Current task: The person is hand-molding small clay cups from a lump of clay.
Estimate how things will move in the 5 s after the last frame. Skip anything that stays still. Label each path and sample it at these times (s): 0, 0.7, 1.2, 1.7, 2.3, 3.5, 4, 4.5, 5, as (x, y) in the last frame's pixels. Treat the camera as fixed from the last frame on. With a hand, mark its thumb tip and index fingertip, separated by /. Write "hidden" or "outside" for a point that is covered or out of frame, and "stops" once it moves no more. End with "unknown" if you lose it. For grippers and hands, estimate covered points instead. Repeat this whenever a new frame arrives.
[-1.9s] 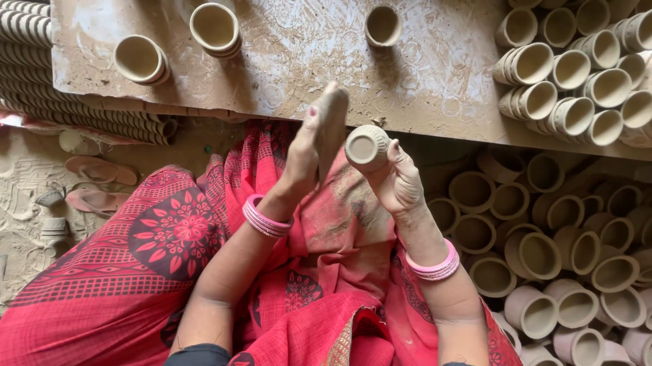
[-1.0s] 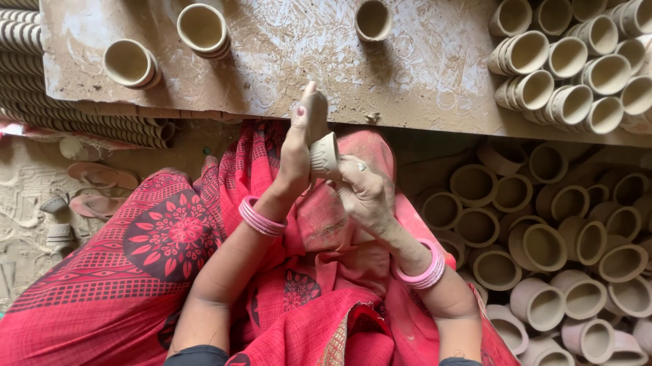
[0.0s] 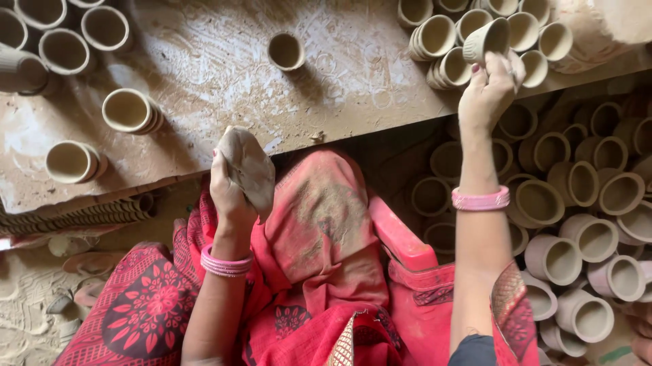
clay-coated smoothing pad: (250, 168) (256, 172) (253, 172) (256, 164) (266, 163) (253, 194) (274, 159) (267, 164) (263, 178)
small clay cup: (286, 52) (286, 52) (286, 52) (292, 117) (314, 140) (237, 147) (226, 195) (117, 300) (117, 300)
left hand: (217, 148)/(240, 150) (225, 156)/(246, 135) (219, 157)/(243, 131) (222, 155)/(245, 130) (235, 155)/(260, 127) (284, 167)/(264, 146) (250, 189)/(228, 173) (252, 185)/(230, 168) (292, 168)/(274, 149)
right hand: (476, 67)/(477, 59) (480, 51)/(473, 50) (304, 96)/(308, 61) (316, 111)/(291, 130) (328, 121)/(294, 135) (203, 192)/(189, 166) (157, 257)/(153, 239) (158, 246)/(138, 231) (222, 146)/(216, 134)

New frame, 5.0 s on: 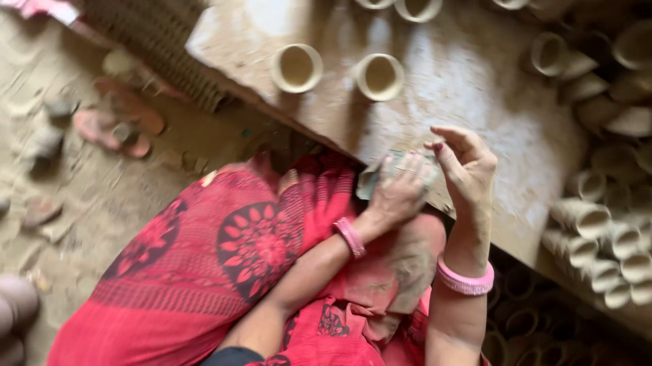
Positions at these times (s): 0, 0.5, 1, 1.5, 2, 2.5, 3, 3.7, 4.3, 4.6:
clay-coated smoothing pad: (392, 173) (398, 165) (396, 165) (390, 167) (433, 193) (441, 199) (434, 194) (438, 194) (447, 195) (540, 270)
small clay cup: hidden (555, 54) (497, 93) (466, 175) (455, 199) (485, 267) (475, 264) (470, 269) (450, 242) (387, 216)
left hand: (425, 192)/(429, 166) (425, 184)/(431, 157) (423, 183)/(430, 156) (422, 185)/(431, 159) (441, 182)/(462, 178) (442, 187)/(465, 168) (434, 179)/(455, 164) (433, 181)/(457, 167) (440, 203)/(460, 196) (509, 294)/(535, 265)
right hand: (435, 143)/(438, 128) (496, 102)/(516, 91) (504, 110)/(506, 101) (484, 189)/(486, 184) (459, 207)/(464, 194) (511, 257)/(468, 241) (498, 262)/(477, 242) (492, 287)/(485, 240) (470, 258)/(449, 219) (396, 225)/(383, 188)

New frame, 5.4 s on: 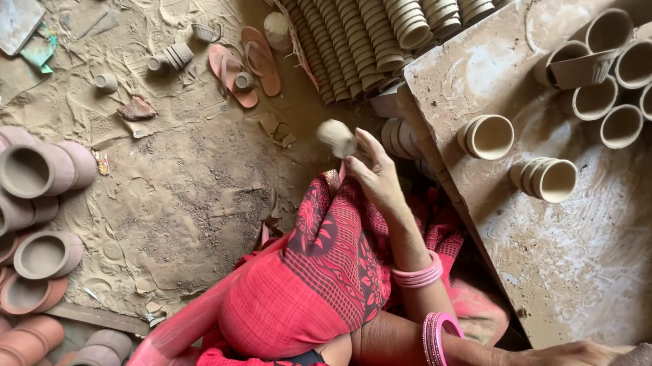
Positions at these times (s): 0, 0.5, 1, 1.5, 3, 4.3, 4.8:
clay-coated smoothing pad: outside (636, 362) (546, 242) (519, 265) (527, 264) (505, 232) (508, 238)
small clay cup: (335, 137) (231, 173) stops
small clay cup: hidden hidden hidden hidden (557, 271) (569, 295) (569, 295)
right hand: (354, 159)/(362, 129) (440, 220)/(438, 204) (496, 263)/(493, 246) (570, 243)/(571, 235) (565, 299)/(565, 278) (563, 195)/(564, 193) (560, 157)/(589, 133)

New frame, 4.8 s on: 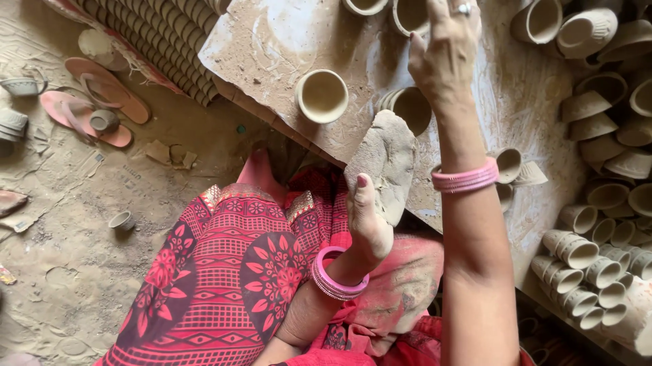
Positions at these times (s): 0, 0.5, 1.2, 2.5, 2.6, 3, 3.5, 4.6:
clay-coated smoothing pad: (385, 166) (389, 169) (386, 164) (391, 179) (388, 180) (433, 188) (430, 249) (466, 261)
small clay cup: (411, 14) (411, 22) (418, 20) (502, 173) (494, 176) (501, 239) (509, 291) (514, 316)
left hand: (359, 177)/(381, 155) (356, 176)/(380, 154) (362, 177)/(382, 151) (362, 185)/(374, 152) (358, 186)/(374, 149) (421, 185)/(437, 154) (444, 213)/(467, 216) (472, 252)/(492, 241)
right hand: (420, 35)/outside (426, 13)/(419, 0) (429, 35)/outside (446, 171)/(454, 159) (463, 171)/(467, 164) (480, 223)/(471, 202) (473, 263)/(468, 249) (483, 272)/(473, 252)

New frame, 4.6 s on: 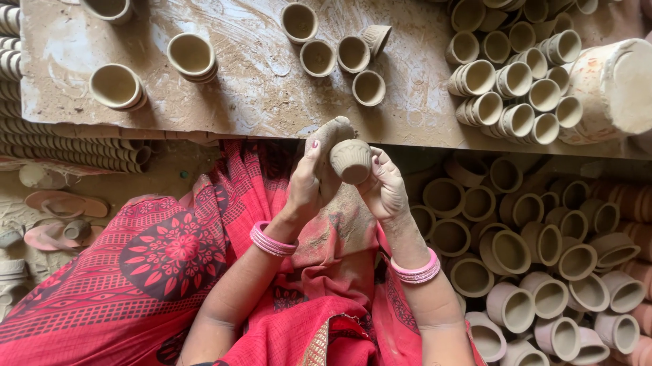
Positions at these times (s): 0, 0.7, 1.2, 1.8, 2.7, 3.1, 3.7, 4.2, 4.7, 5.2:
clay-coated smoothing pad: (327, 153) (333, 157) (321, 157) (324, 140) (328, 154) (322, 143) (316, 174) (331, 168) (341, 170) (329, 180)
small clay cup: (351, 161) (357, 149) (341, 157) (339, 162) (347, 157) (335, 165) hidden hidden hidden hidden
left hand: (313, 140)/(341, 122) (357, 172)/(343, 133) (336, 161)/(321, 125) (316, 145)/(332, 120) (343, 165)/(343, 131) (315, 142)/(337, 122) (351, 178)/(347, 150) (374, 172)/(365, 138) (373, 179)/(360, 144) (354, 193)/(342, 161)
right hand: (381, 156)/(365, 146) (354, 171)/(353, 161) (343, 174)/(340, 164) (340, 187)/(340, 164) (347, 173)/(346, 161) (336, 184)/(333, 173) (350, 175)/(351, 157) (357, 170)/(355, 159) (362, 162)/(361, 160) (350, 182)/(340, 172)

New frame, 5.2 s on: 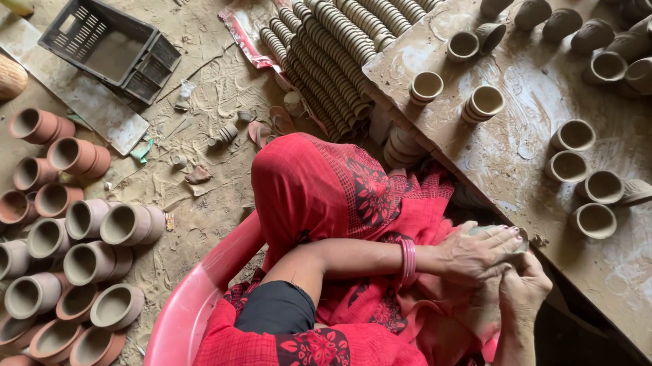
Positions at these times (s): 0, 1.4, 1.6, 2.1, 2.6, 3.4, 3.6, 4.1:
clay-coated smoothing pad: (494, 242) (490, 209) (486, 197) (488, 221) (477, 219) (474, 227) (475, 215) (490, 199)
small clay cup: hidden (498, 230) (506, 232) (521, 240) hidden hidden hidden (501, 231)
left hand: (507, 268)/(520, 238) (496, 213)/(506, 205) (485, 196)/(500, 193) (494, 258)/(520, 230) (496, 246)/(511, 219) (493, 259)/(510, 230) (490, 228)/(501, 212) (491, 202)/(502, 197)
right hand: (507, 259)/(508, 245) (490, 249)/(496, 234) (498, 250)/(508, 234) (502, 244)/(508, 232) (490, 249)/(498, 234) (492, 249)/(496, 235) (480, 250)/(484, 237) (497, 250)/(506, 238)

